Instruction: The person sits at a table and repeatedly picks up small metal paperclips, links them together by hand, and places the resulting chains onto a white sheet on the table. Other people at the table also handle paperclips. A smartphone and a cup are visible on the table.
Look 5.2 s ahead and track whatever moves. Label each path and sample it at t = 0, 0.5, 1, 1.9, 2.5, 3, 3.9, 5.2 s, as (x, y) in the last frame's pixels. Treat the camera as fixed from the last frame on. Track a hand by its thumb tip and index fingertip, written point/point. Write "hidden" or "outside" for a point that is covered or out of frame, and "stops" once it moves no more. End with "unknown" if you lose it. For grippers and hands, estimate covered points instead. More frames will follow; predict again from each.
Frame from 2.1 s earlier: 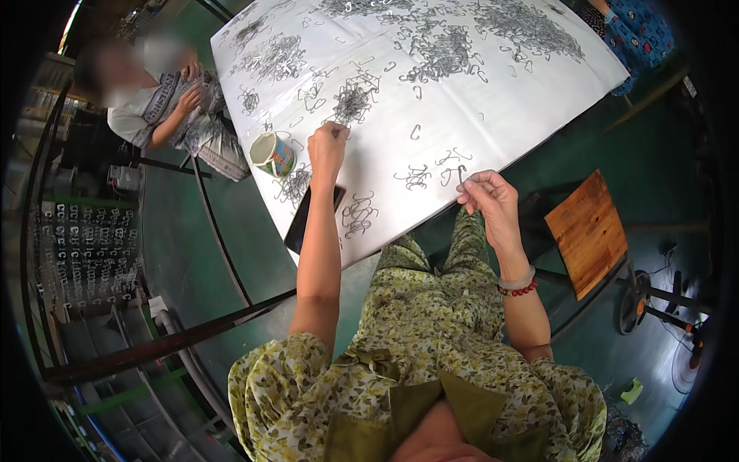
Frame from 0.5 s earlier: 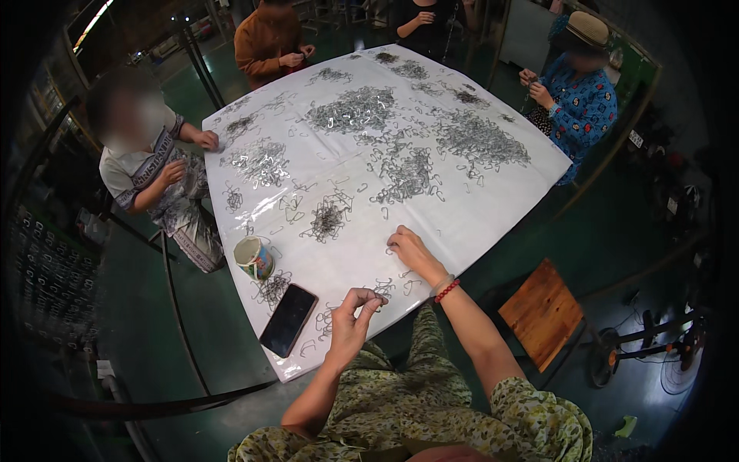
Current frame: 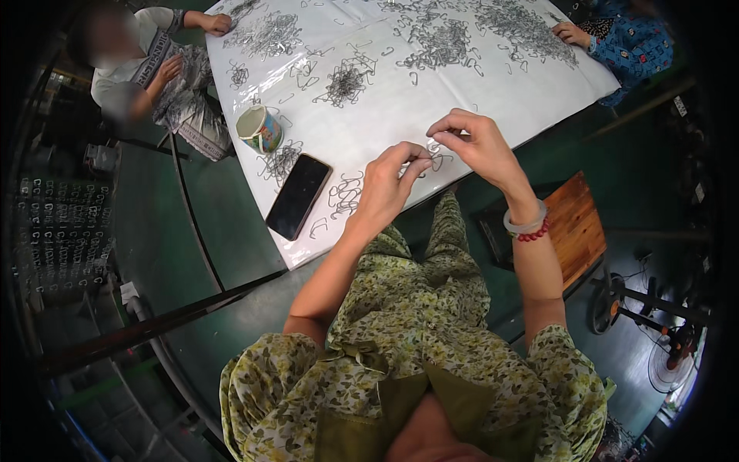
chain of linked metal clips: (431, 161) (463, 150) (475, 174) (488, 176) (473, 196) (471, 195) (477, 193) (500, 179)
C-shaped metal clip: hidden hidden hidden hidden hidden (449, 113) (467, 112) hidden
left hand: (425, 167)/(420, 160) (357, 111)/(353, 100) (306, 101)/(307, 98) (479, 186)/(479, 176) (467, 201)/(467, 192) (465, 202)/(465, 191) (471, 200)/(472, 191) (344, 98)/(344, 94)
right hand: (438, 138)/(432, 133) (464, 141)/(467, 132) (483, 168)/(481, 158) (497, 179)/(496, 168) (423, 83)/(414, 78) (455, 117)/(447, 110) (477, 111)/(478, 111) (508, 182)/(506, 180)

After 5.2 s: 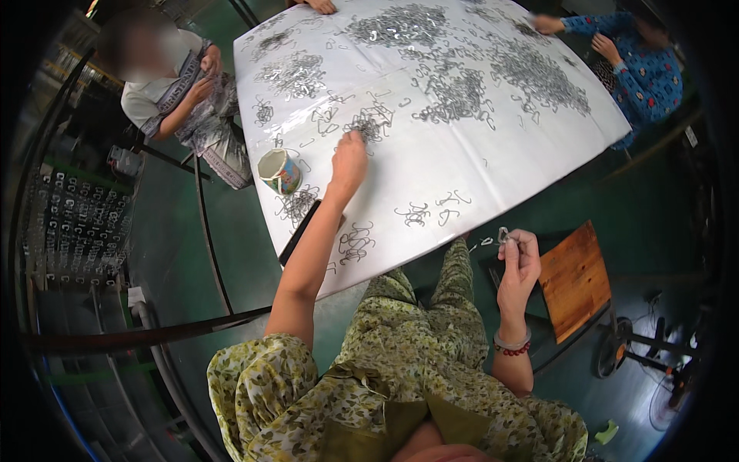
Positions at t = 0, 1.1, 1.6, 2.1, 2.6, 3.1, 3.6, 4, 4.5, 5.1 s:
chain of linked metal clips: (500, 237) (490, 239) (488, 245) (502, 232) (486, 240) (496, 243) (488, 255) (491, 255) (479, 250) hidden
C-shaped metal clip: (520, 120) (520, 120) (494, 136) (502, 233) hidden hidden hidden hidden hidden hidden
left hand: (360, 146)/(360, 142) (482, 243)/(482, 237) (480, 250)/(480, 242) (492, 240)/(490, 231) (383, 127)/(380, 124) (355, 108)/(350, 106) (387, 153)/(388, 152) (481, 258)/(483, 249) (473, 258)/(476, 249) (469, 273)/(473, 264)
right hand: (508, 240)/(506, 237) (507, 166)/(506, 162) (499, 140)/(499, 139) (513, 227)/(506, 204) (504, 236)/(509, 230) (508, 238)/(512, 231) (496, 253)/(499, 244) (490, 261)/(495, 252) (521, 167)/(523, 147) (447, 134)/(446, 115)

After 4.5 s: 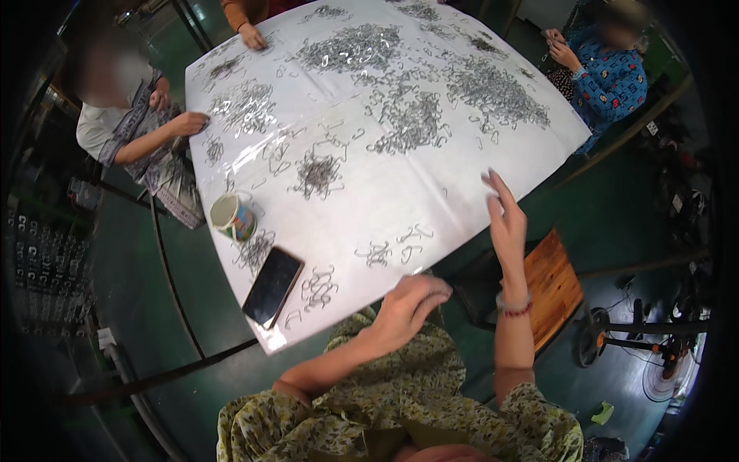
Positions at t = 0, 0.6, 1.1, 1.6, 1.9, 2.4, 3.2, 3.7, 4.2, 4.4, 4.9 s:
chain of linked metal clips: (447, 291) hidden hidden hidden hidden (452, 309) (444, 284) (451, 283) (447, 287) stops
C-shaped metal clip: hidden hidden hidden (400, 191) (432, 200) (450, 254) hidden hidden hidden hidden hidden
thin wire hook: hidden hidden hidden hidden hidden hidden hidden hidden (370, 181) (374, 182) (444, 292)
left hand: (442, 299)/(444, 290) (439, 312)/(442, 304) (446, 333)/(447, 327) (442, 341)/(443, 334) (443, 337)/(443, 330) (444, 316)/(443, 307) (408, 234)/(413, 220) (386, 189)/(390, 184) (372, 187)/(366, 182) (373, 188)/(370, 183) (441, 297)/(440, 291)
right hand: (486, 199)/(487, 177) (405, 164)/(404, 144) (429, 176)/(425, 169) (405, 193)/(401, 188) (437, 196)/(436, 193) (453, 260)/(452, 252) (446, 290)/(452, 289) (452, 290)/(457, 289) (448, 295)/(455, 294) (446, 297)/(452, 296) (443, 299)/(446, 298)

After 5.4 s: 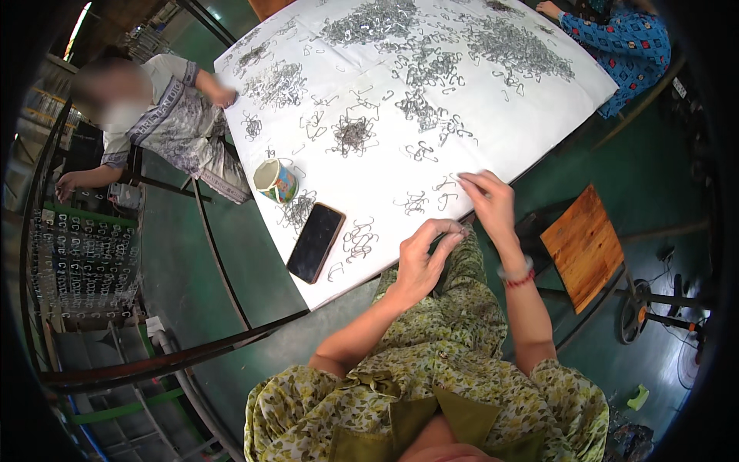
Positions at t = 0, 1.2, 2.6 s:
chain of linked metal clips: (464, 231) (477, 225) (478, 222)
left hand: (456, 235)/(455, 230) (448, 212)/(443, 191) (470, 229)/(467, 223)
right hand: (464, 184)/(463, 176) (487, 217)/(485, 202) (487, 223)/(486, 215)

